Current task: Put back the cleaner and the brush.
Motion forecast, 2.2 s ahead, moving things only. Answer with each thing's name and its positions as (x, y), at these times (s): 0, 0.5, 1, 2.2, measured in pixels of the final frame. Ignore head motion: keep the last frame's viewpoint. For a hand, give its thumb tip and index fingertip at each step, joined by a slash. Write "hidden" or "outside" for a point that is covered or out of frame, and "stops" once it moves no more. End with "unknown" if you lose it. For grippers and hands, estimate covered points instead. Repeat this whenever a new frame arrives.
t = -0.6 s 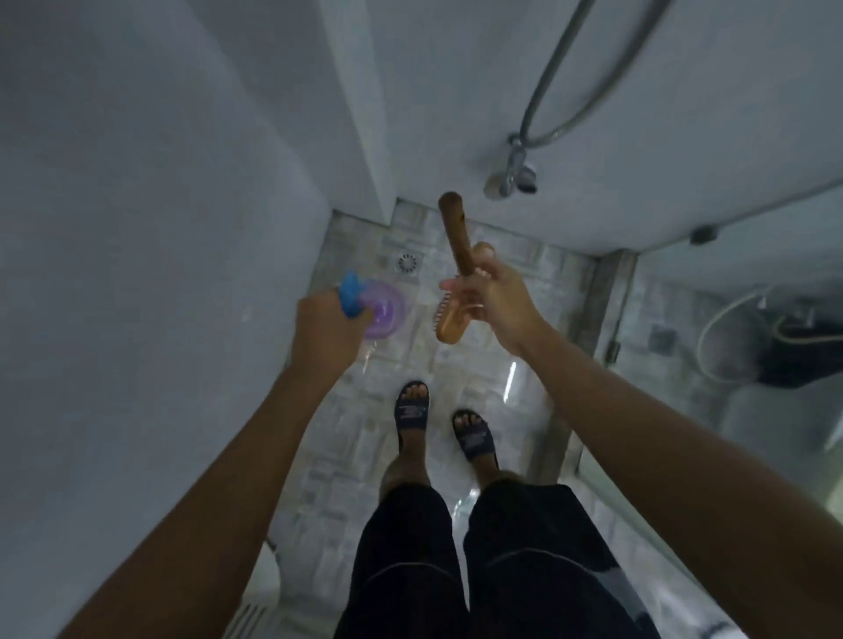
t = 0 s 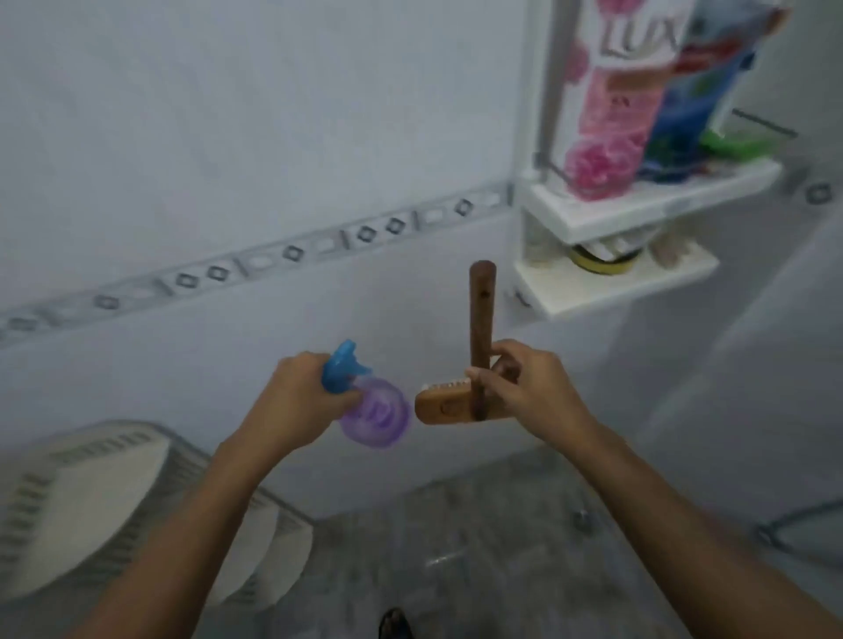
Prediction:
purple spray bottle with blue trigger: (369, 403) outside outside outside
wooden long-handled scrub brush: (479, 366) (62, 358) (22, 445) (10, 472)
left hand: (350, 398)/(343, 395) outside outside outside
right hand: (470, 371)/(480, 360) (23, 341)/(54, 341) outside/(9, 438) (8, 450)/(15, 464)

